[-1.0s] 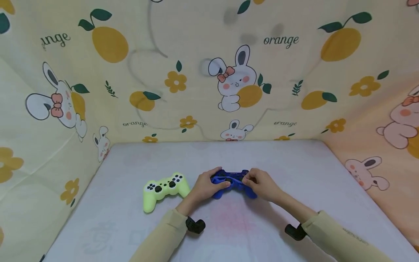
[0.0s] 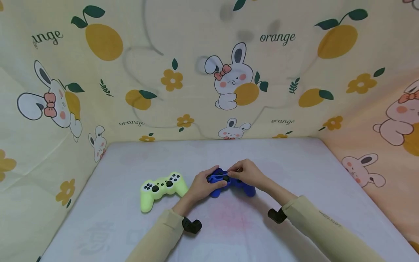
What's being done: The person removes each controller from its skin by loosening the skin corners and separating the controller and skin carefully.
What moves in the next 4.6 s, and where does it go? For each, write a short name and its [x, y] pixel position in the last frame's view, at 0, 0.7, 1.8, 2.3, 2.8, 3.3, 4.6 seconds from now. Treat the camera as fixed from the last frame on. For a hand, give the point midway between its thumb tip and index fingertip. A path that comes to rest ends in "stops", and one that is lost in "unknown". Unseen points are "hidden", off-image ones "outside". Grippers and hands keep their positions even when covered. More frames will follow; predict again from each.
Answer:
left hand: [226, 173] [227, 174] [231, 178] [229, 184] [230, 181] [220, 183] [219, 189]
right hand: [231, 174] [232, 175] [242, 176] [243, 176] [243, 176] [253, 180] [254, 182]

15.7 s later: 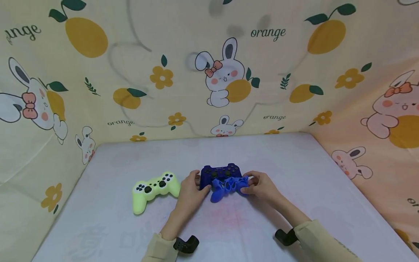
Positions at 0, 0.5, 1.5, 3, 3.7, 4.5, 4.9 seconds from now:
blue silicone controller skin: [230, 186] [232, 187] [235, 181] [248, 174] [229, 179] [232, 180] [233, 179]
left hand: [209, 178] [209, 179] [212, 182] [219, 178] [222, 177] [218, 173] [219, 172]
right hand: [246, 184] [248, 183] [252, 175] [259, 169] [251, 179] [254, 182] [255, 180]

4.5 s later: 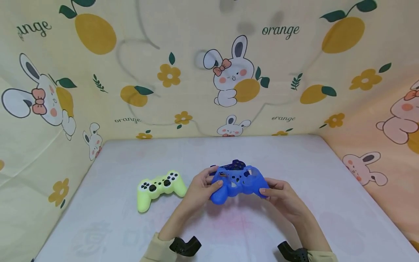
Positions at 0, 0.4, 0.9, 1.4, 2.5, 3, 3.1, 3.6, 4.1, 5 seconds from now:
blue silicone controller skin: [238, 182] [240, 181] [240, 181] [240, 184] [276, 178] [284, 181] stops
dark blue game controller: [229, 166] [229, 166] [229, 166] [229, 166] [229, 166] [229, 166] [229, 166] [229, 166] [227, 176] [227, 176]
left hand: [224, 174] [225, 174] [223, 172] [224, 173] [259, 177] [268, 177] [268, 178] [258, 176] [223, 175] [216, 178]
right hand: [261, 184] [262, 183] [262, 179] [262, 180] [296, 170] unknown

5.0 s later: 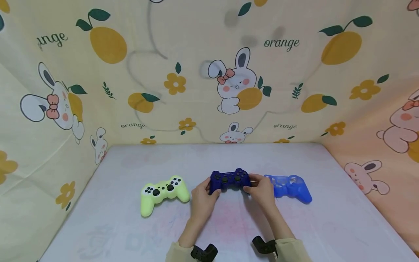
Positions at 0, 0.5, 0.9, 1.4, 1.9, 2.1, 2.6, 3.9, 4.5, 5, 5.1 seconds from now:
white controller in light green skin: [164, 191] [164, 191] [164, 191] [164, 191] [165, 191] [167, 191] [178, 193] [178, 202] stops
left hand: [219, 183] [220, 184] [213, 185] [158, 186] [149, 188] [154, 187] [166, 187] [175, 195] [176, 197] stops
right hand: [250, 182] [252, 185] [239, 179] [198, 185] [187, 187] [187, 188] [197, 188] [191, 194] [191, 195] [191, 198] [191, 199]

